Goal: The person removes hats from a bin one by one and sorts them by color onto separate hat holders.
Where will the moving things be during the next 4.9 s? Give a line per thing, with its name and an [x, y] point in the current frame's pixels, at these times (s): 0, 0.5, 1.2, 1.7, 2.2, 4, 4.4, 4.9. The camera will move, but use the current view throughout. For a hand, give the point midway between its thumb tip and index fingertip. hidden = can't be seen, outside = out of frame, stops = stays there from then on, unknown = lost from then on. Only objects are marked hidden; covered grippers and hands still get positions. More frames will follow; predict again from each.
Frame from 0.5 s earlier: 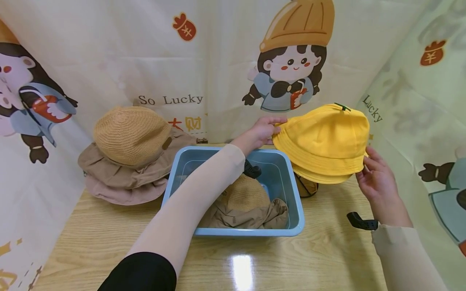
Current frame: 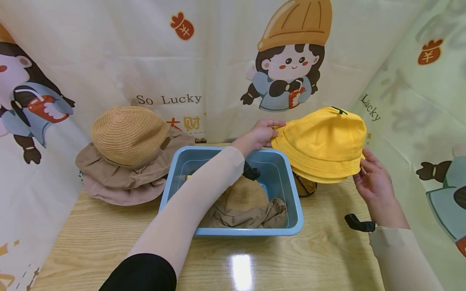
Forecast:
yellow bucket hat with green sprout: [323, 141] [322, 145] [320, 149] [319, 147] [320, 148] [319, 148] stops
left hand: [283, 128] [282, 130] [282, 133] [280, 132] [278, 137] [274, 132] [274, 133] [270, 125]
right hand: [366, 153] [363, 156] [356, 163] [359, 166] [354, 175] [353, 167] [350, 168] [366, 168]

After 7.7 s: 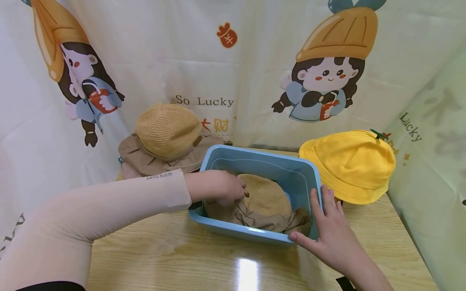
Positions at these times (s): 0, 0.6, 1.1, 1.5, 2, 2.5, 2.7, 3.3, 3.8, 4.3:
straw hat with khaki brim and bow: [256, 206] [256, 206] [255, 206] [253, 203] [249, 197] [251, 188] [254, 182] [254, 177] [253, 180] [249, 168]
left hand: [232, 203] [229, 199] [227, 193] [233, 180] [253, 159] [254, 153] [254, 149] [251, 147] [247, 138] [212, 135]

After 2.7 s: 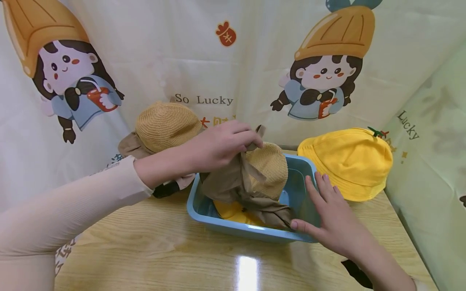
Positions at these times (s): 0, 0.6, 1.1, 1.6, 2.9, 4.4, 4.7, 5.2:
straw hat with khaki brim and bow: [252, 179] [252, 173] [251, 176] [247, 165] [251, 184] [251, 169] [251, 171] [253, 172]
left hand: [252, 146] [249, 144] [245, 135] [211, 132] [222, 150] [210, 149] [221, 150] [226, 146]
right hand: [300, 200] [293, 172] [296, 198] stops

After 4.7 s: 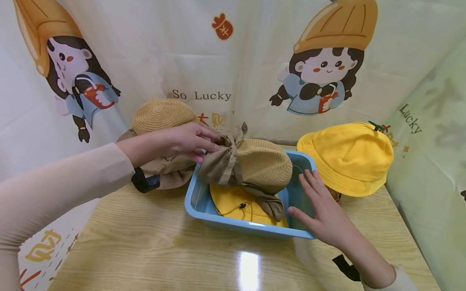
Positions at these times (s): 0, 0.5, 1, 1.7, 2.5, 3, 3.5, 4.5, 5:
straw hat with khaki brim and bow: [249, 167] [251, 169] [244, 133] [181, 80] [165, 87] [165, 89] [163, 91] stops
left hand: [218, 147] [223, 142] [212, 96] [134, 47] [111, 72] [110, 84] [110, 89] unknown

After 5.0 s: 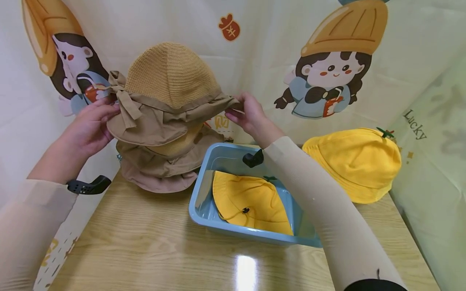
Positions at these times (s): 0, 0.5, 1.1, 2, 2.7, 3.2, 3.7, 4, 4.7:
straw hat with khaki brim and bow: [170, 95] [176, 100] [175, 109] [175, 111] [173, 120] [166, 128] [167, 136] [169, 139] [170, 140]
right hand: [234, 98] [238, 100] [236, 107] [228, 111] [221, 125] [213, 125] [213, 130] [217, 137] [218, 137]

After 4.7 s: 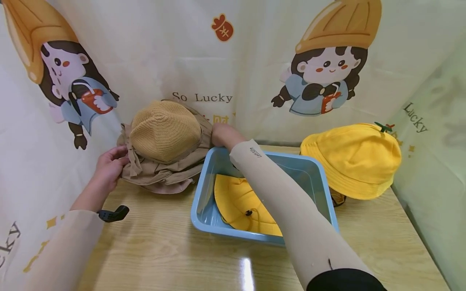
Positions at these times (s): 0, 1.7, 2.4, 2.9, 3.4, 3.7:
right hand: [215, 137] [211, 130] [231, 127] [256, 143] [278, 162] [280, 162]

